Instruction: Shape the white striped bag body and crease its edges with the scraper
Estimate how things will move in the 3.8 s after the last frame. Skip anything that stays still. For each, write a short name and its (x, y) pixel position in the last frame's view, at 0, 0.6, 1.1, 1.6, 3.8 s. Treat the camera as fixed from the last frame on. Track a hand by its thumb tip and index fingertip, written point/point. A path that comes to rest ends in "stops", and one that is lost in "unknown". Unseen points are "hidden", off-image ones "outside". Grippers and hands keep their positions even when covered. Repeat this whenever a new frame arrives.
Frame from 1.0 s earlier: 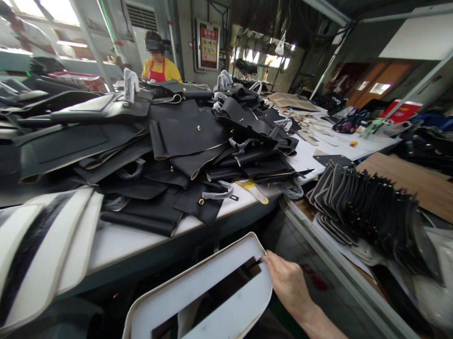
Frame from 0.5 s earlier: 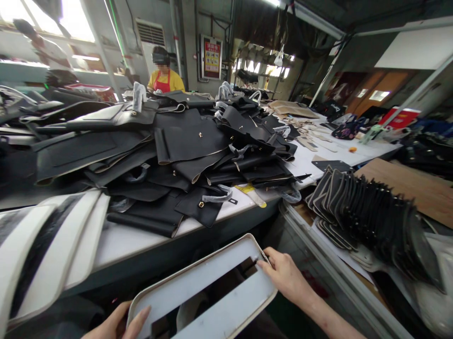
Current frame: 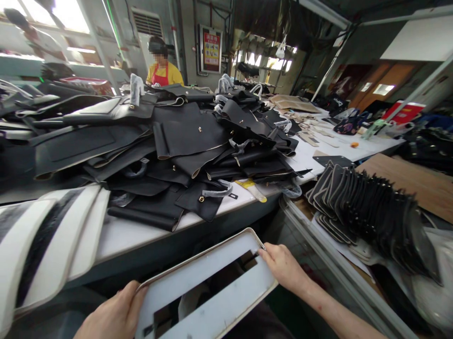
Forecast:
white slotted bag frame with raised rim: (207, 290) (222, 284) (221, 286) (188, 283) (220, 285)
white striped bag panel with black lining: (13, 237) (13, 237) (13, 237) outside (227, 181)
left hand: (143, 290)/(142, 300) (143, 336)/(142, 313) (138, 335)/outside outside (149, 321)/(159, 314)
right hand: (261, 247)/(267, 261) (262, 262)/(264, 258) unknown

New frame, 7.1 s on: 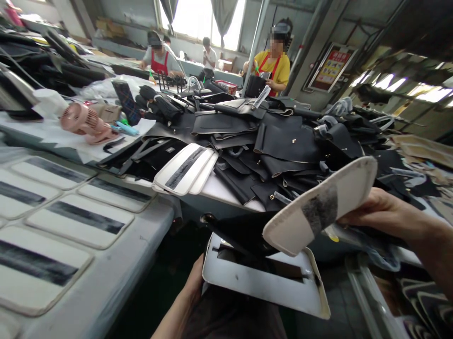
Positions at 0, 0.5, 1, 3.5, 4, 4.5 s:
white slotted bag frame with raised rim: (260, 278) (258, 278) (262, 285) (270, 236) (266, 234) (274, 237)
white striped bag panel with black lining: (322, 207) (287, 249) (264, 231) (270, 265) (261, 256) (272, 269)
right hand: (336, 222)/(328, 221) (318, 245)/(321, 253) (270, 222)/(269, 221) (228, 272)/(221, 244) (227, 268)/(217, 250) (229, 272)/(218, 251)

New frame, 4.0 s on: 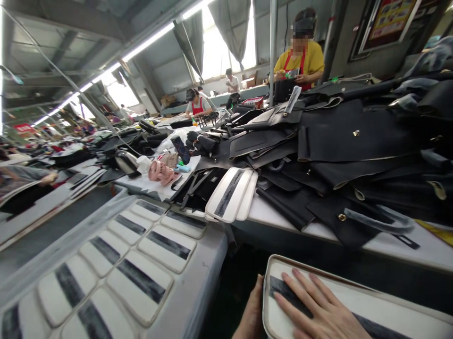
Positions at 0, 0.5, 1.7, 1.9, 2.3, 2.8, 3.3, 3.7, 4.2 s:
white slotted bag frame with raised rim: (347, 281) (363, 288) (376, 291) (375, 291) (376, 291) (378, 293) (375, 293) (370, 290) (367, 287)
white striped bag panel with black lining: (347, 318) outside outside outside outside outside outside outside (378, 338)
left hand: (262, 276)/(286, 277) (267, 281)/(275, 275) (271, 282)/(268, 294) (271, 282)/(267, 294) (271, 284)/(269, 296) (282, 288)/(269, 296) (286, 289)/(269, 287) (285, 285)/(267, 283) (276, 283)/(265, 287)
right hand: (297, 326)/(277, 298) (301, 334)/(279, 299) (302, 337)/(286, 288) (302, 337)/(286, 288) outside/(287, 289) outside/(287, 291) (303, 338)/(287, 288) (301, 329)/(286, 284) (299, 332)/(284, 283)

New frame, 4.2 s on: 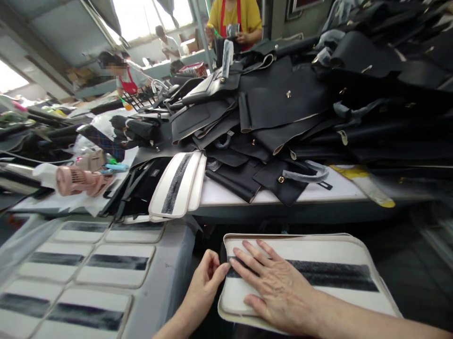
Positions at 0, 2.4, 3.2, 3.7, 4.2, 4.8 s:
white slotted bag frame with raised rim: (297, 236) (287, 242) (300, 238) (300, 237) (297, 238) (289, 238)
white striped bag panel with black lining: (304, 276) (303, 274) (309, 270) (314, 270) (308, 269) (295, 267)
left hand: (227, 263)/(218, 270) (324, 301)/(320, 285) (359, 314)/(391, 296) (369, 303)/(387, 291) (369, 302)/(394, 287) (370, 305)/(384, 286)

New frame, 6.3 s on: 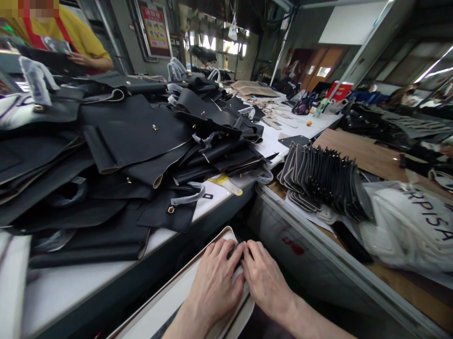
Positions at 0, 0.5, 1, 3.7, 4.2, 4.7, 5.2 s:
white slotted bag frame with raised rim: (177, 276) (170, 284) (173, 284) hidden hidden (264, 275) (254, 288)
white striped bag panel with black lining: (185, 301) (184, 307) (188, 304) hidden (231, 297) (211, 289) (196, 308)
right hand: (247, 263)/(240, 249) (241, 249)/(247, 245) (240, 252)/(243, 241) unknown

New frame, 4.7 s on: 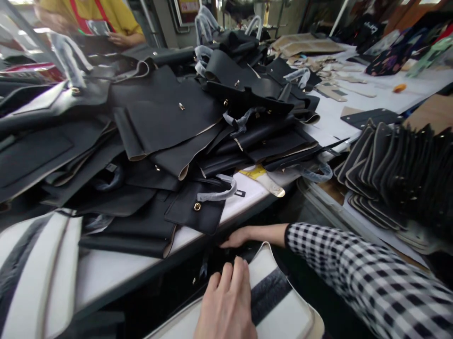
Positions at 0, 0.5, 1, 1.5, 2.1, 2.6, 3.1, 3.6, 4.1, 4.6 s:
white slotted bag frame with raised rim: (317, 325) outside outside outside outside outside outside outside outside outside
white striped bag panel with black lining: (241, 313) outside outside outside outside outside outside outside outside outside
left hand: (243, 304)/(245, 264) (247, 331)/(250, 276) (187, 322)/(198, 298) (178, 329)/(188, 322) outside/(163, 332) outside/(158, 332) outside outside/(158, 332) (164, 306)/(175, 311) unknown
right hand: (219, 248)/(227, 251) (249, 268)/(238, 267) (200, 271)/(206, 275) (198, 280)/(203, 279) (165, 303)/(186, 297) (161, 303)/(184, 294) (140, 323)/(174, 313) (135, 333)/(165, 316) outside outside

